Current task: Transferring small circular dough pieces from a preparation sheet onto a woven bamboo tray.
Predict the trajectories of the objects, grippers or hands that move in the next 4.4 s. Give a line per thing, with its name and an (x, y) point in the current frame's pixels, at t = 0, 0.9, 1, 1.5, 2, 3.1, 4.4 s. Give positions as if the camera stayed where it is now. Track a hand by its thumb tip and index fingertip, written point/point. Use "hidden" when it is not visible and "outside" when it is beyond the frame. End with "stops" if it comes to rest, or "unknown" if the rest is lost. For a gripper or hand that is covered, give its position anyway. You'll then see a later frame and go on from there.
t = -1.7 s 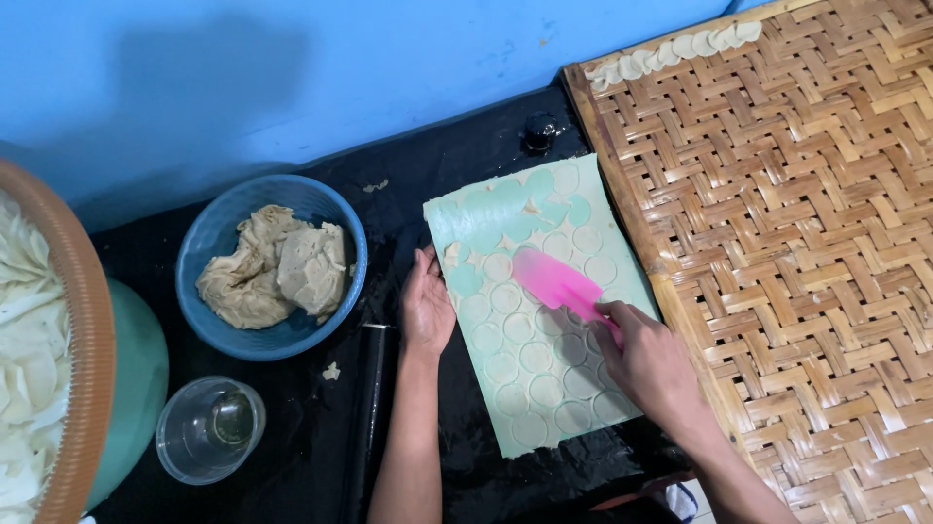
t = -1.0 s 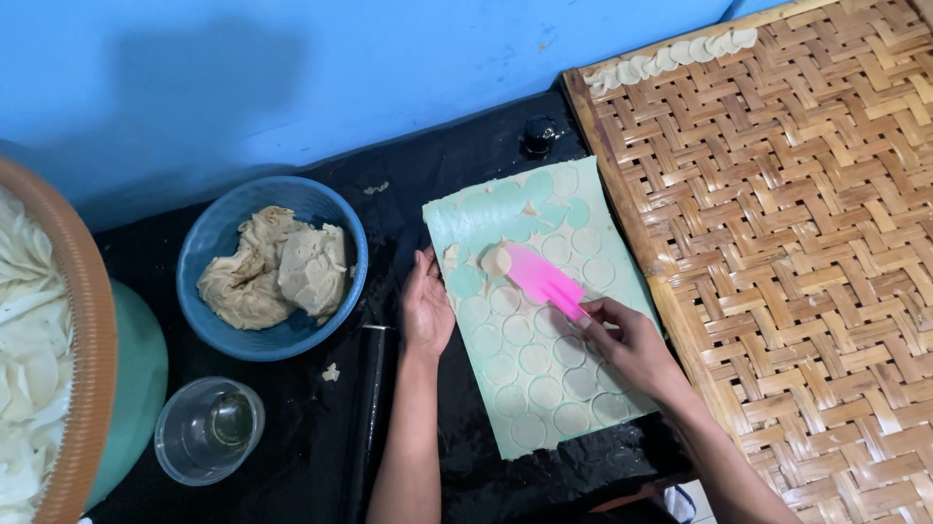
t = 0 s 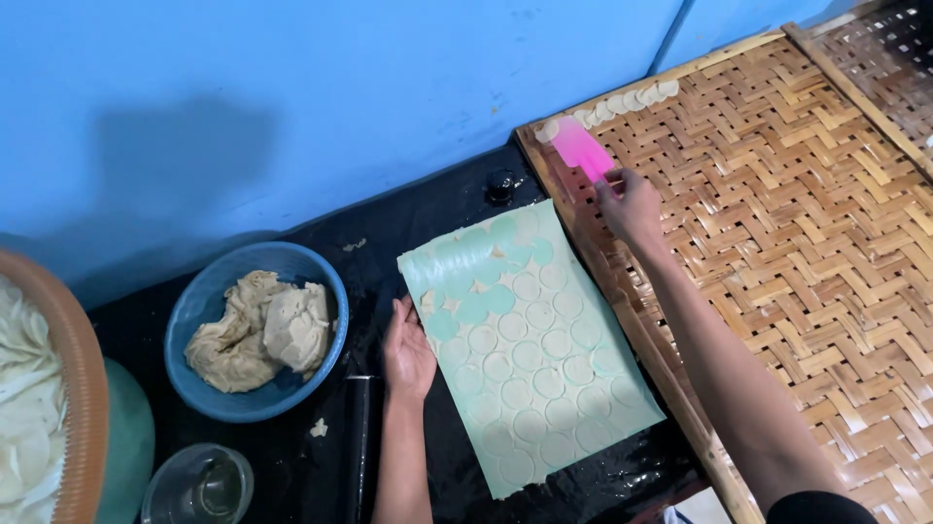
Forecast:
pink spatula: (585, 151) (593, 152) (586, 164) (582, 300) (580, 302) (571, 302) (595, 152)
small dough circle: hidden hidden hidden (523, 286) (523, 286) (528, 285) (560, 132)
right hand: (600, 184)/(607, 178) (616, 190)/(620, 170) (611, 207)/(612, 187) (609, 340)/(616, 321) (613, 347)/(615, 324) (603, 338)/(606, 323) (611, 184)/(613, 182)

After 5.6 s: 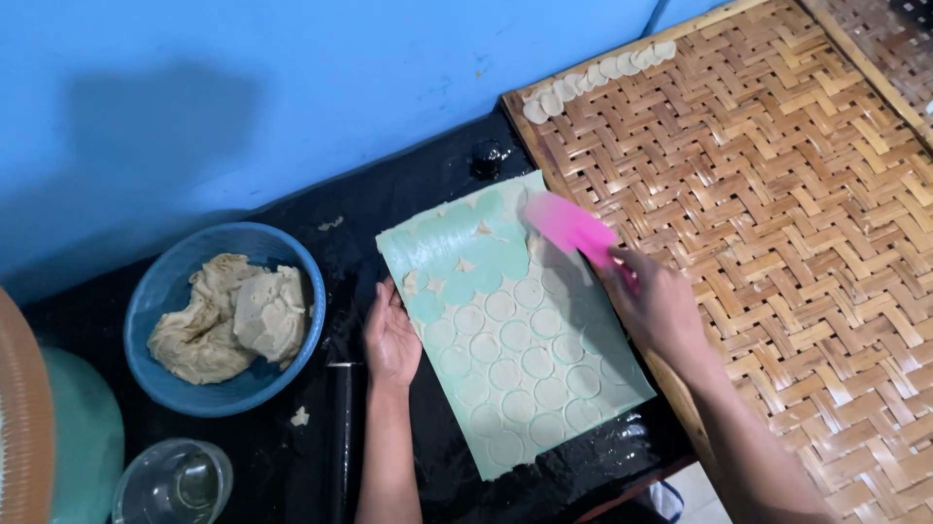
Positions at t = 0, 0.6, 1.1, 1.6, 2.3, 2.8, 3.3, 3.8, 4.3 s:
pink spatula: (577, 231) (587, 260) (565, 264) (586, 261) (598, 273) (589, 267) (619, 141) (608, 123) (611, 112)
small dough circle: hidden hidden hidden hidden (545, 253) (542, 239) (585, 113) (571, 98) (573, 94)
right hand: (606, 269)/(612, 249) (615, 304)/(621, 288) (596, 311)/(599, 291) (616, 314)/(620, 288) (623, 326)/(630, 303) (618, 312)/(616, 302) (632, 187)/(635, 181) (620, 159)/(625, 158) (627, 147)/(637, 135)

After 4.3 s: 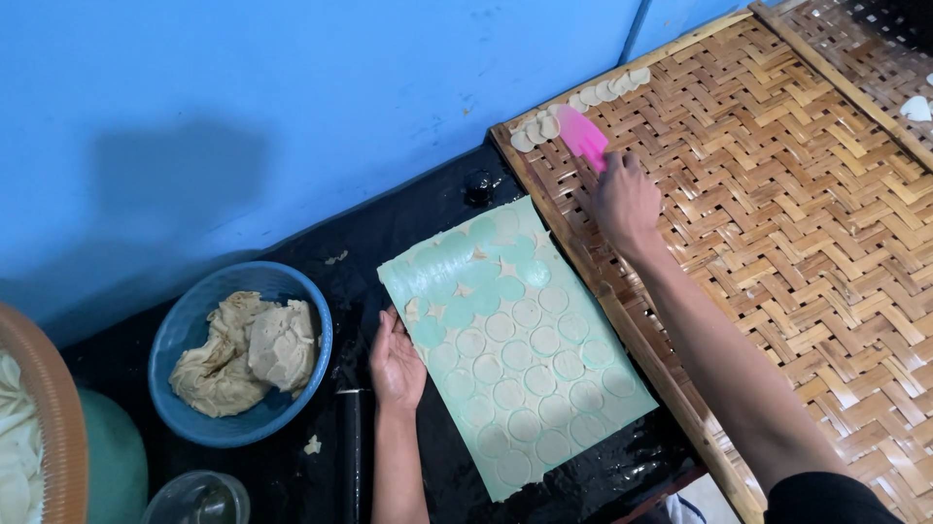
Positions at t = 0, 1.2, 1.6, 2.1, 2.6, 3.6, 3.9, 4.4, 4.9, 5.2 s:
pink spatula: (586, 138) (577, 153) (561, 220) (564, 282) (563, 291) (563, 262) (593, 180) (597, 130) stops
green preparation sheet with dough: (515, 348) (514, 343) (511, 340) (466, 326) (467, 328) (472, 324) stops
small dough circle: hidden hidden hidden (504, 282) (504, 282) (513, 245) (550, 158) (562, 112) stops
left hand: (379, 315)/(406, 293) (396, 322)/(405, 292) (403, 326)/(401, 289) (357, 329)/(355, 299) (357, 330)/(358, 298) (359, 327)/(364, 295) stops
right hand: (604, 170)/(612, 158) (608, 199)/(602, 169) (595, 271)/(592, 241) (601, 327)/(599, 298) (598, 331)/(599, 308) (595, 304)/(593, 288) (613, 221)/(615, 209) (612, 164)/(616, 154) (614, 167)/(622, 141) (629, 175)/(630, 152)

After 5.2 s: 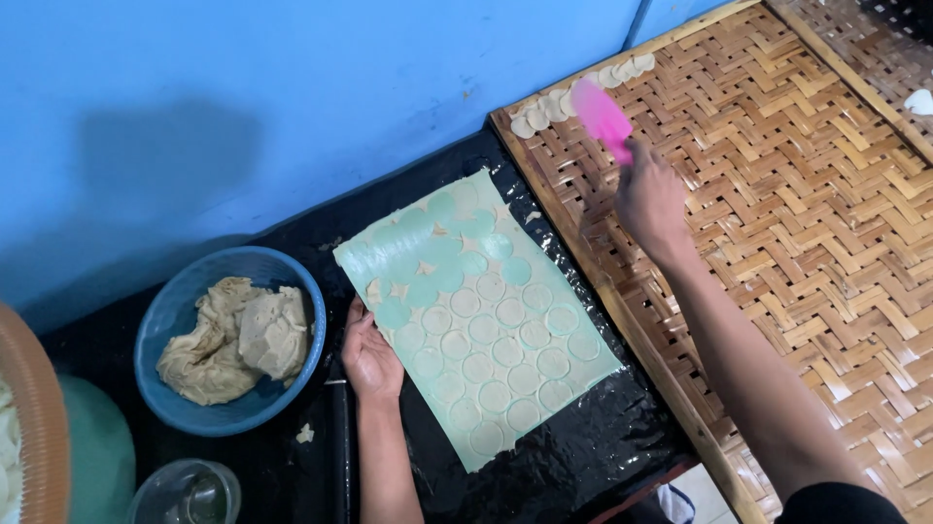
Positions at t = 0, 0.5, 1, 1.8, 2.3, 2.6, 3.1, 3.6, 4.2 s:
pink spatula: (605, 119) (587, 284) (594, 301) (597, 235) (619, 119) (621, 122) (603, 134) (477, 306) (441, 293)
small dough circle: hidden (538, 302) (538, 302) (553, 217) (584, 99) (574, 102) stops
left hand: (366, 317)/(370, 288) (363, 322)/(367, 289) (362, 321)/(366, 292) (365, 322)/(369, 292) (369, 318)/(375, 290) (369, 318)/(374, 291) (370, 318)/(368, 296) (337, 314)/(376, 278) (328, 317)/(374, 283)
right hand: (637, 168)/(638, 144) (623, 324)/(628, 303) (631, 338)/(635, 317) (634, 275)/(629, 269) (632, 153)/(633, 149) (634, 156)/(637, 151) (625, 176)/(629, 159) (529, 335)/(518, 309) (498, 312)/(471, 287)

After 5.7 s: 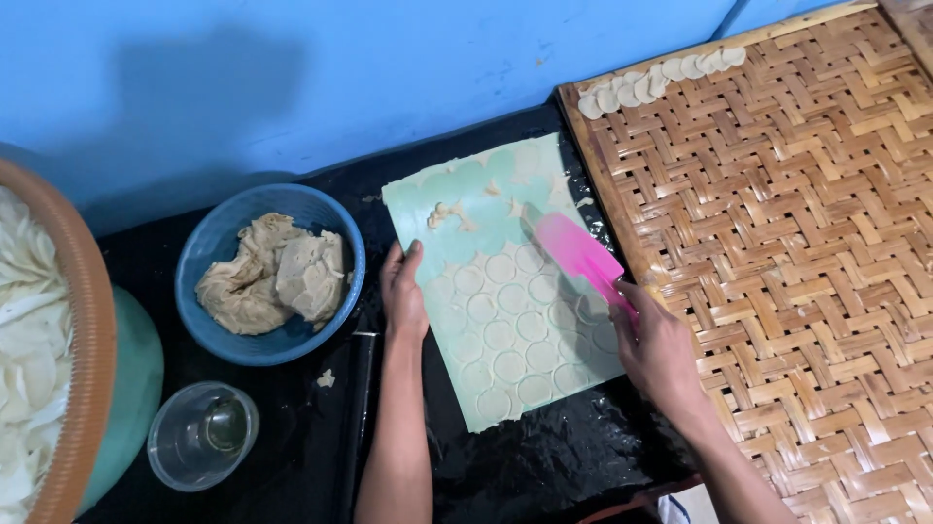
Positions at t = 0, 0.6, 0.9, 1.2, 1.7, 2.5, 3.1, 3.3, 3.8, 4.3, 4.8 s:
pink spatula: (583, 255) (589, 275) (584, 265) (582, 271) (577, 268) (706, 104) (715, 97) (720, 95) (634, 226) (711, 228) (666, 245)
green preparation sheet with dough: (510, 281) (508, 283) (508, 282) (508, 283) (513, 282) (523, 283) (525, 285) (524, 286) (522, 271) (538, 241) (563, 230)
small dough circle: (531, 258) (531, 258) (531, 258) (531, 258) (531, 247) (684, 69) (701, 71) stops
left hand: (415, 243)/(424, 230) (413, 248)/(423, 244) (413, 248)/(422, 247) (414, 247)/(423, 242) (416, 248)/(425, 244) (425, 245)/(429, 230) (426, 244)/(432, 230) (426, 245)/(432, 231) (432, 248)/(429, 222) (444, 253)/(455, 232) (498, 271)/(497, 241)
right hand: (613, 311)/(619, 284) (617, 323)/(624, 302) (614, 312)/(619, 292) (615, 313)/(619, 293) (617, 314)/(612, 300) (707, 142)/(713, 140) (709, 133)/(735, 119) (723, 141)/(742, 117) (655, 280)/(661, 254) (724, 298)/(730, 271) (686, 307)/(695, 282)

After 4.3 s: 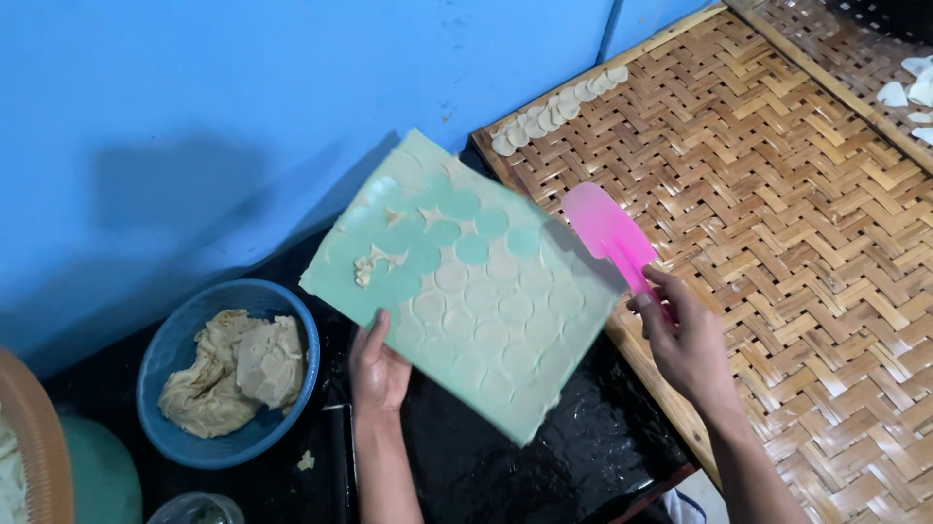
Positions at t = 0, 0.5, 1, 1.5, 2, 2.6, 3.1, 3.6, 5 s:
pink spatula: (615, 237) (584, 261) (574, 262) (568, 246) (567, 261) (566, 255) (632, 153) (615, 118) (615, 228)
green preparation sheet with dough: (464, 284) (487, 268) (486, 262) (485, 262) (486, 265) (485, 264) (483, 263) stops
small dough circle: hidden (518, 246) (518, 246) (518, 246) (518, 246) (515, 230) (593, 128) (579, 96) (584, 97)
left hand: (381, 315)/(390, 290) (438, 319)/(434, 290) (438, 318)/(438, 292) (438, 317)/(434, 289) (439, 317)/(433, 287) stops
right hand: (642, 299)/(643, 272) (615, 314)/(618, 288) (604, 311)/(606, 285) (603, 290)/(601, 269) (601, 303)/(600, 282) (607, 292)/(594, 289) (649, 200)/(648, 189) (628, 148)/(633, 140) (645, 276)/(649, 254)

